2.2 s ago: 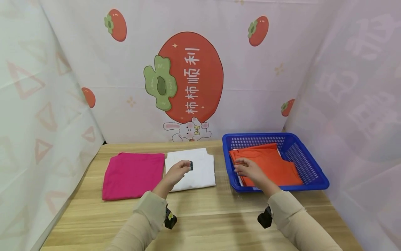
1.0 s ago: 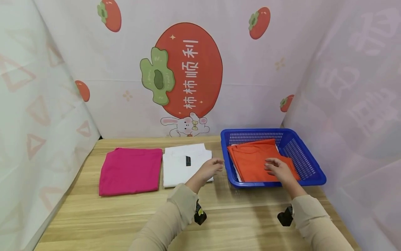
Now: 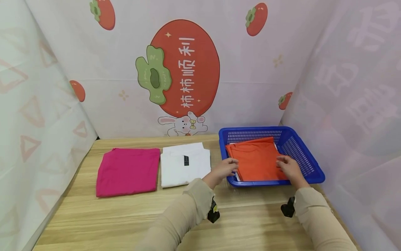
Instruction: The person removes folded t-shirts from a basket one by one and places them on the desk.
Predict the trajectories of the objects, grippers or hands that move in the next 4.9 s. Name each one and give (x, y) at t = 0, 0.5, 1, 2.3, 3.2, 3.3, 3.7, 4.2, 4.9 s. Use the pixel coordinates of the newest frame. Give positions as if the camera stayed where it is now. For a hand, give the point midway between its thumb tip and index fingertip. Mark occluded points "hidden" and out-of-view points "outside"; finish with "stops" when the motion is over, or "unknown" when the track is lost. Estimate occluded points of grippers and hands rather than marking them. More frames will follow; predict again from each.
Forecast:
left hand: (240, 165) (249, 169) (249, 167) (248, 167) (251, 166) (250, 166) (249, 165) (247, 164) (245, 160)
right hand: (279, 159) (288, 161) (286, 164) (288, 165) (289, 163) (288, 161) (284, 157) stops

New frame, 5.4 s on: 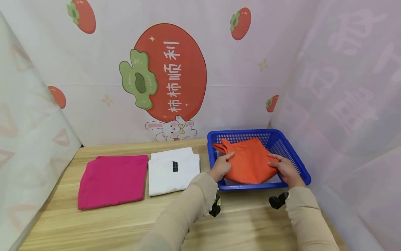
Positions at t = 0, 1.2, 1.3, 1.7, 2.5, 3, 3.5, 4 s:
folded orange t-shirt: (247, 162) (222, 164) (216, 168) (205, 176) (163, 200) (137, 217) (121, 230) (110, 241)
left hand: (232, 160) (202, 161) (199, 164) (186, 172) (144, 194) (117, 210) (99, 226) (84, 243)
right hand: (269, 159) (247, 159) (244, 162) (231, 172) (190, 191) (167, 207) (153, 226) (145, 241)

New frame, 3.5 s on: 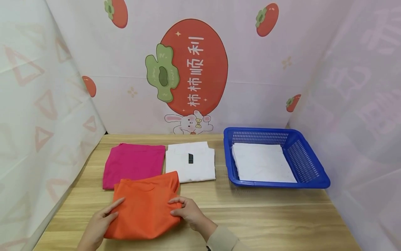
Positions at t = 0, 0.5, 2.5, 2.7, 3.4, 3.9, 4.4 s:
folded orange t-shirt: (145, 208) (134, 217) (120, 217) stops
left hand: (121, 205) (108, 218) (91, 209) (101, 201) (158, 172) (192, 166) (214, 162)
right hand: (169, 211) (161, 224) (165, 217) (171, 209) (205, 182) (227, 173) (252, 167)

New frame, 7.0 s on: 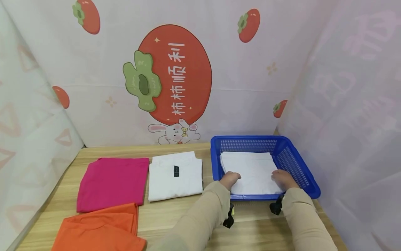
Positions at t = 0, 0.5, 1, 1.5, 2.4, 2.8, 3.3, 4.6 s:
folded plain white t-shirt: (251, 173) (252, 173) (255, 174) (255, 178) (208, 196) (192, 203) (177, 221) (173, 243)
right hand: (275, 177) (274, 175) (276, 167) (278, 168) (239, 179) (227, 187) (213, 203) (209, 232)

